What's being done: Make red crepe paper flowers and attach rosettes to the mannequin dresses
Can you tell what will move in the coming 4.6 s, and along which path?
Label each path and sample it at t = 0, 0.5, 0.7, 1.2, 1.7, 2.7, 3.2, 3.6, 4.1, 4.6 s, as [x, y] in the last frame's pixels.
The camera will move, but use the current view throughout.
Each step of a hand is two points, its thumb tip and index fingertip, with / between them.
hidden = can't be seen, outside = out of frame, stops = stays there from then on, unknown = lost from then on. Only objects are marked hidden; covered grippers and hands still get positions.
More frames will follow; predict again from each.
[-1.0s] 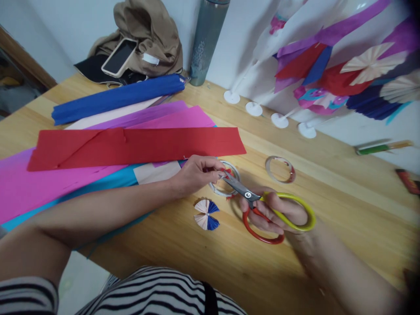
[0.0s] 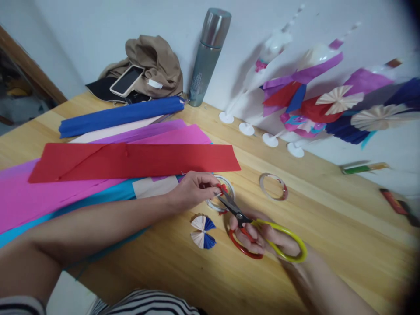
scissors with red and yellow handles: [249, 225] [250, 242] [250, 248] [251, 263] stops
small red crepe paper flower: [221, 188] [218, 183] [219, 182] [217, 181] [218, 181] [295, 184] [287, 186] [280, 184] [289, 200] [289, 205]
left hand: [222, 192]/[223, 195] [220, 187]/[218, 190] [221, 185]/[217, 187] [218, 183]/[214, 187] [221, 183]/[217, 187] [292, 187]/[290, 193] [289, 192]/[289, 198] [282, 190]/[283, 196] [282, 194]/[303, 201] [290, 201]/[317, 202]

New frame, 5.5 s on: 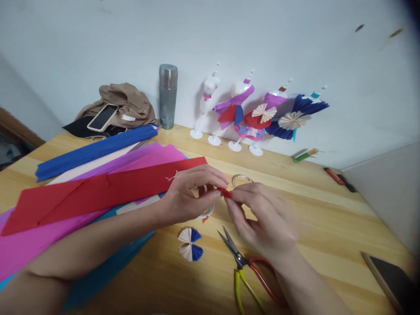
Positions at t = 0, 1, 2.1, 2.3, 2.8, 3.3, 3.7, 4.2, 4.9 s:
small red crepe paper flower: [225, 192] [228, 201] [221, 187] stops
left hand: [220, 191]/[228, 192] [224, 197]/[229, 201] [220, 190]/[219, 191] [218, 190]/[216, 193] [218, 191]/[214, 196] [221, 193]/[218, 197] [223, 194]/[221, 192] [223, 186]/[217, 190] [223, 183]/[218, 185]
right hand: [229, 197]/[227, 203] [245, 196]/[230, 191] [228, 199]/[220, 193] [220, 196]/[219, 192] [222, 192]/[221, 195] [221, 188]/[221, 194] [221, 183]/[225, 193] [223, 186]/[220, 189] [223, 184]/[219, 188]

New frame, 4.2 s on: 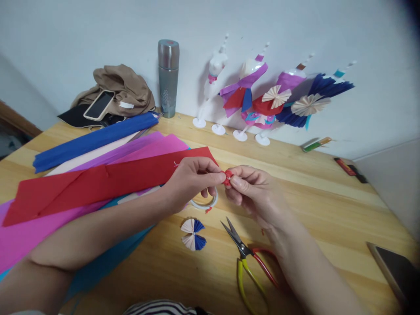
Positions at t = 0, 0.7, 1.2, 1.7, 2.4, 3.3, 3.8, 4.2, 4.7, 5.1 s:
left hand: [229, 177]/[222, 182] [229, 174]/[223, 175] [217, 172]/[220, 178] unknown
right hand: [230, 177]/[225, 180] [230, 175]/[225, 179] [228, 179]/[222, 174] [235, 180]/[230, 165] [228, 186]/[228, 190] [226, 182]/[229, 184] [227, 182]/[227, 180] [226, 183]/[230, 185] [225, 180]/[223, 178] [223, 181]/[227, 184]

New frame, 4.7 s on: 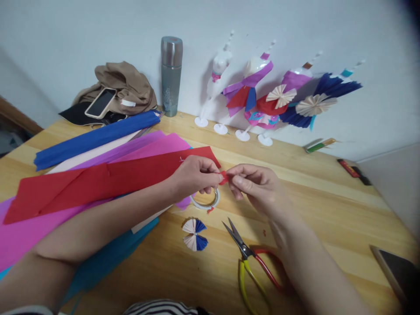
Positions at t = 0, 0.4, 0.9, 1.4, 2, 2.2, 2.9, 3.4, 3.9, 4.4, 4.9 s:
left hand: [221, 179]/[218, 182] [226, 179]/[219, 187] [223, 182]/[221, 187] [221, 180]/[220, 187] [226, 181]/[220, 186] [221, 182]/[220, 186] [224, 180]/[220, 187] [222, 180]/[220, 187] [223, 180]/[219, 187] [224, 180]/[219, 188] [220, 186]/[217, 193]
right hand: [228, 180]/[227, 178] [226, 182]/[230, 184] [223, 182]/[228, 183] [226, 178]/[229, 181] [221, 181]/[228, 185] [221, 181]/[229, 185] [227, 183]/[230, 187] [230, 182]/[229, 186] [231, 182]/[230, 180] [233, 181]/[230, 175] [224, 187]/[231, 190]

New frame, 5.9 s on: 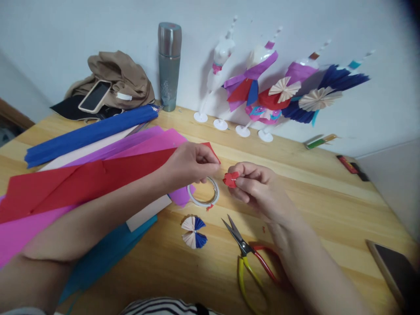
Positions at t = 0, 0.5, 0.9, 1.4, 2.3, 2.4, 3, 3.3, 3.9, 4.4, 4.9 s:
left hand: [220, 171]/[220, 174] [221, 183]/[220, 194] [217, 181]/[214, 194] [217, 181]/[217, 193] [217, 183]/[220, 193] [217, 183]/[220, 193] [217, 182]/[221, 193] [217, 180]/[221, 193] [219, 185]/[220, 194] [220, 186]/[220, 195] [229, 189]/[217, 192]

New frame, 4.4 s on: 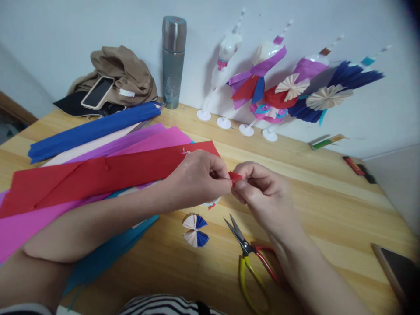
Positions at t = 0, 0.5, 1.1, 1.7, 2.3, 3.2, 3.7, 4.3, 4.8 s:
small red crepe paper flower: [235, 178] [237, 182] [241, 179] [239, 176] [235, 179] [240, 213] [225, 240] [214, 232] [212, 230]
left hand: [224, 185]/[224, 193] [234, 188]/[221, 191] [241, 190]/[222, 189] [242, 162]/[226, 178] [243, 174]/[230, 180] [238, 205]/[227, 216] [227, 232]/[214, 239] [216, 217]/[205, 235] [216, 234]/[207, 234]
right hand: [232, 182]/[236, 187] [236, 182]/[237, 185] [243, 181]/[243, 183] [239, 177]/[238, 183] [237, 180]/[235, 182] [245, 228]/[243, 223] [230, 247]/[231, 233] [215, 243]/[223, 238] [216, 243]/[218, 235]

